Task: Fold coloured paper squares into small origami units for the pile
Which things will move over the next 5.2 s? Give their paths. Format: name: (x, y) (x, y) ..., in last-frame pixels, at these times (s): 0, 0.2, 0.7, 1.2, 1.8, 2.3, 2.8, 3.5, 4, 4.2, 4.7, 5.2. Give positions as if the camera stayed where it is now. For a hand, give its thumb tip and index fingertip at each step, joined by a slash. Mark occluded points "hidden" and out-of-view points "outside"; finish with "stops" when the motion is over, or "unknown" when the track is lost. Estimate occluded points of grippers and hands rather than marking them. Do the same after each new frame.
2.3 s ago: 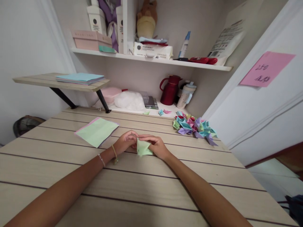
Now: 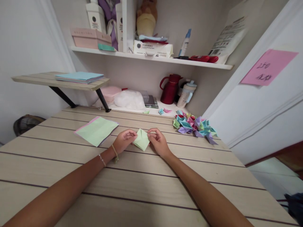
left hand: (138, 138)/(136, 136) (141, 147)/(140, 137) (138, 138)/(137, 137) (138, 139)/(138, 140) (138, 139)/(138, 139) (139, 140)/(138, 137) (139, 140)/(137, 139) (139, 141)/(137, 138) (139, 140)/(140, 136) (140, 141)/(140, 138) (139, 139)/(138, 136) (140, 142)/(139, 140)
right hand: (149, 135)/(147, 134) (149, 135)/(146, 134) (145, 139)/(142, 138) (146, 138)/(143, 141) (145, 142)/(142, 143) (144, 144)/(140, 141) (145, 142)/(142, 138) (145, 141)/(145, 138) (147, 138)/(142, 137) (145, 142)/(141, 136) (144, 143)/(141, 137) (143, 143)/(141, 139)

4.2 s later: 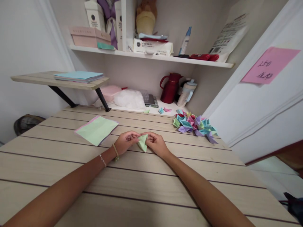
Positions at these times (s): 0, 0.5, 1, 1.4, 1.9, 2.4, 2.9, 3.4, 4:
left hand: (140, 140)/(140, 137) (139, 139)/(138, 135) (140, 142)/(139, 140) (140, 142)/(141, 135) (141, 139)/(143, 132) (143, 143)/(142, 131) (140, 140)/(143, 129) (142, 139)/(145, 129) (139, 135)/(136, 128)

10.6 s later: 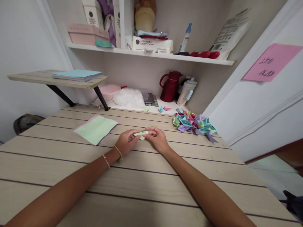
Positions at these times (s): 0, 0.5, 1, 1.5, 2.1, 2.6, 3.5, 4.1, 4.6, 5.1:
left hand: (140, 137)/(141, 134) (141, 140)/(142, 138) (141, 140)/(140, 140) (140, 139)/(140, 139) (139, 136)/(140, 141) (140, 138)/(143, 138) (140, 142)/(140, 135) (140, 139)/(142, 137) stops
right hand: (145, 136)/(146, 130) (145, 137)/(146, 129) (145, 135)/(144, 134) (145, 136)/(144, 136) (145, 139)/(142, 135) (145, 140)/(140, 136) (141, 142)/(138, 137) (144, 139)/(142, 137) (142, 139)/(142, 140) (142, 140)/(141, 140)

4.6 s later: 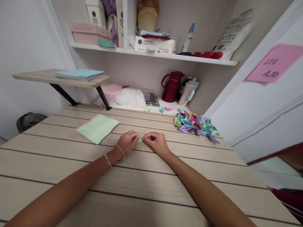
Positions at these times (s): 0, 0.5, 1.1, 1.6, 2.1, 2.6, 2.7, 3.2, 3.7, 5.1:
light green paper folded into an origami unit: (140, 139) (140, 139) (138, 140) (142, 135) (140, 133) (138, 133) (138, 131) (182, 112) (194, 115) (194, 115)
light green paper square: (98, 128) (98, 128) (98, 128) (98, 128) (98, 128) (98, 128) (98, 128) (95, 127) (95, 121) (107, 94)
purple paper square: hidden hidden hidden hidden hidden hidden hidden hidden (102, 123) (102, 86)
left hand: (141, 137)/(143, 138) (140, 137)/(142, 138) (139, 132)/(140, 134) (141, 138)/(141, 132) (142, 138)/(141, 135) (137, 131)/(137, 132) (136, 130)/(136, 128) (119, 127)/(114, 116) (105, 127)/(99, 131) (94, 106)/(100, 102)
right hand: (144, 139)/(143, 139) (144, 139)/(143, 140) (142, 141)/(142, 142) (145, 137)/(145, 137) (140, 141)/(141, 139) (141, 141)/(142, 133) (142, 140)/(142, 135) (187, 116)/(184, 115) (195, 120)/(199, 118) (144, 141)/(145, 128)

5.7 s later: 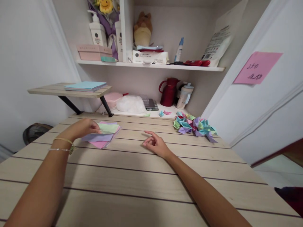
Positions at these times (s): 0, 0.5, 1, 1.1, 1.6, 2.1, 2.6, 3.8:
light green paper square: (107, 128) (145, 139) (144, 128) (143, 128) (141, 132) (137, 129) (140, 132) (146, 134)
left hand: (101, 131)/(97, 134) (143, 146)/(141, 146) (137, 138)/(133, 128) (136, 137)/(133, 128) (136, 136)/(136, 135) (131, 131)/(126, 127) (140, 144)/(140, 136) (138, 138)/(139, 135)

